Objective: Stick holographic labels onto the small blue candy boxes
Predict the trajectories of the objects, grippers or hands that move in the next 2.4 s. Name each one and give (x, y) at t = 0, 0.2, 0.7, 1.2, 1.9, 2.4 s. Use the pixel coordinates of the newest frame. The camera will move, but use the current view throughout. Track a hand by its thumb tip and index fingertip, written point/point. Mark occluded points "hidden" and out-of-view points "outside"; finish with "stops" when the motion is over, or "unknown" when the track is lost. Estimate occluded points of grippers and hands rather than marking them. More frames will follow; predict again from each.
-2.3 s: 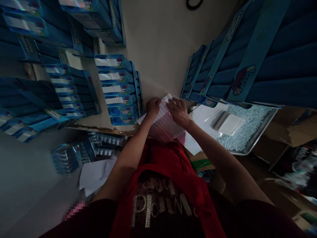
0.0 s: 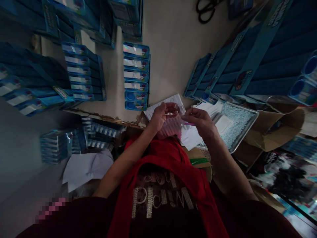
holographic label strip: (180, 114) (176, 115) (127, 99) (124, 95) (129, 95) (129, 95)
left hand: (168, 99)/(176, 107) (175, 109)/(171, 110) (122, 93)/(122, 95) (119, 91)/(120, 94) (120, 90)/(112, 93) (127, 103)/(130, 108)
right hand: (181, 117)/(185, 117) (179, 120)/(185, 120) (136, 98)/(142, 101) (138, 94)/(141, 97) (135, 86)/(149, 89) (125, 91)/(143, 97)

